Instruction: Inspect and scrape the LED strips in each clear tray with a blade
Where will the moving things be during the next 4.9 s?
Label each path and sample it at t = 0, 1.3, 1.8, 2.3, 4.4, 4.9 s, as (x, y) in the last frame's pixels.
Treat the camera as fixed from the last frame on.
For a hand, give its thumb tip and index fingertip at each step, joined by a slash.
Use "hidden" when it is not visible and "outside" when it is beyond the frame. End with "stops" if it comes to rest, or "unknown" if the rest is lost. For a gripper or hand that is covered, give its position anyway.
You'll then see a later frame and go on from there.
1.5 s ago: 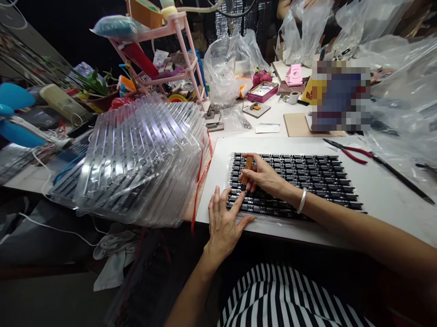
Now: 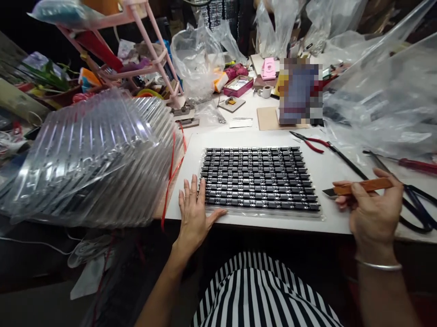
orange utility knife: (358, 187) (355, 187) (353, 188) (351, 187) (348, 179) (347, 180)
left hand: (226, 208)/(204, 179) (212, 196)/(204, 177) (200, 194)/(194, 178) (208, 197)/(198, 177) unknown
right hand: (346, 186)/(375, 174) (353, 182)/(366, 170) (342, 187)/(362, 172) (338, 186)/(358, 171) (337, 179)/(356, 163) (341, 178)/(357, 164)

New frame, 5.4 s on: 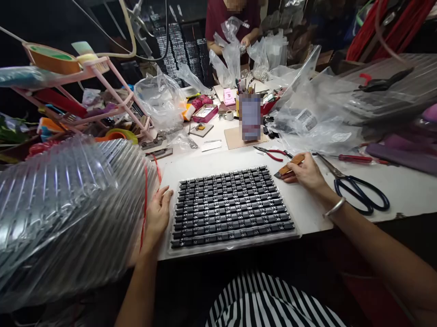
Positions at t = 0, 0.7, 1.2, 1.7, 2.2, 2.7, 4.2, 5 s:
orange utility knife: (290, 165) (286, 159) (288, 158) (281, 161) (291, 159) (293, 160) (292, 161) (287, 166)
tray of black LED strips: (229, 207) (228, 195) (229, 194) (231, 200) (232, 200) (232, 200) (230, 206) (229, 205)
left hand: (169, 192)/(169, 187) (157, 191)/(162, 180) (158, 191)/(162, 179) unknown
right hand: (283, 165)/(294, 159) (283, 157)/(293, 155) (285, 157)/(295, 154) (275, 162)/(287, 155) (286, 160)/(296, 152) (289, 160)/(295, 148) (288, 164)/(289, 155) (283, 206)/(280, 189)

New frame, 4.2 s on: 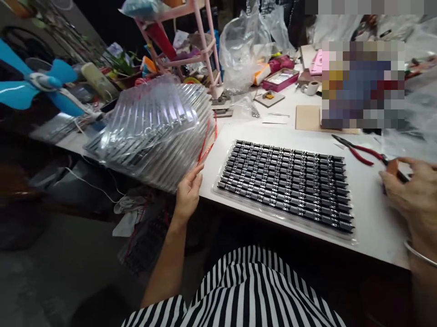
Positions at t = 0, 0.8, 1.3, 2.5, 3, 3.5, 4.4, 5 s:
orange utility knife: (393, 168) (382, 170) stops
tray of black LED strips: (284, 183) (283, 181) (278, 171) (282, 176) (282, 176) (279, 178) (272, 171) (276, 182)
empty clear plastic tray: (150, 116) (150, 116) (150, 116) (162, 113) (292, 162) (279, 174) (271, 170) (271, 175)
left hand: (203, 174)/(205, 166) (229, 194)/(222, 169) (230, 184)/(221, 161) (194, 136)/(187, 122) (204, 160)/(208, 146) (218, 165)/(219, 160) (231, 157)/(230, 146) (231, 155)/(236, 146)
right hand: (381, 170)/(389, 158) (350, 210)/(352, 192) (315, 214)/(342, 185) unknown

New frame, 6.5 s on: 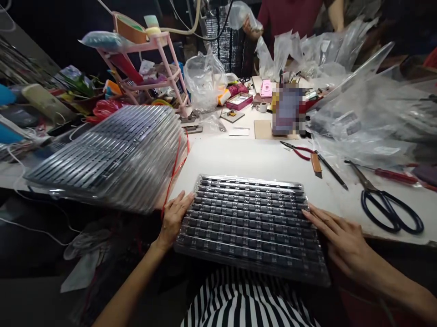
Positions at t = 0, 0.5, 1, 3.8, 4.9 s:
tray of black LED strips: (251, 224) (248, 156) (244, 175) (248, 176) (248, 177)
empty clear plastic tray: (251, 222) (248, 153) (243, 176) hidden (268, 151)
left hand: (188, 212)/(193, 195) (175, 146)/(184, 155) (199, 158)/(194, 157) (196, 185)/(197, 186) (194, 156)/(199, 152)
right hand: (328, 238)/(303, 213) (316, 161)/(310, 162) (280, 165)/(288, 170) unknown

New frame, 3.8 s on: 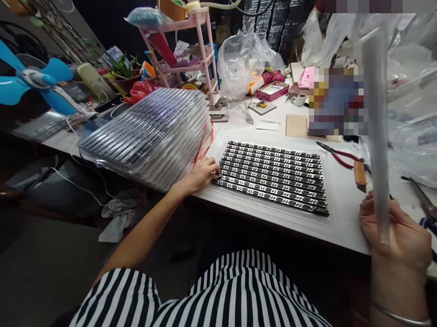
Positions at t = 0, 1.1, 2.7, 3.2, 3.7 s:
empty clear plastic tray: hidden (312, 152) (274, 171) stops
left hand: (217, 175)/(219, 177) (226, 147)/(229, 143) (212, 168)/(212, 162) (316, 287)/(341, 262) (304, 318)/(322, 277)

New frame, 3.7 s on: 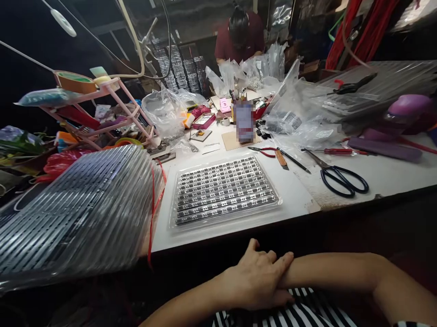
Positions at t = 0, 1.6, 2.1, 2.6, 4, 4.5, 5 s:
tray of black LED strips: (223, 191) (238, 222) (234, 232) (223, 192) (250, 215) (273, 210) (366, 262)
empty clear plastic tray: (223, 188) (238, 219) (233, 230) (223, 189) (251, 213) (274, 209) (368, 261)
left hand: (295, 308)/(293, 256) (175, 259)/(179, 238) unknown
right hand: (248, 289)/(230, 270) (286, 197)/(268, 187) (289, 211)/(276, 197) (253, 164)/(266, 174) (312, 234)/(317, 210) (362, 264)/(342, 246) (423, 248)/(419, 248)

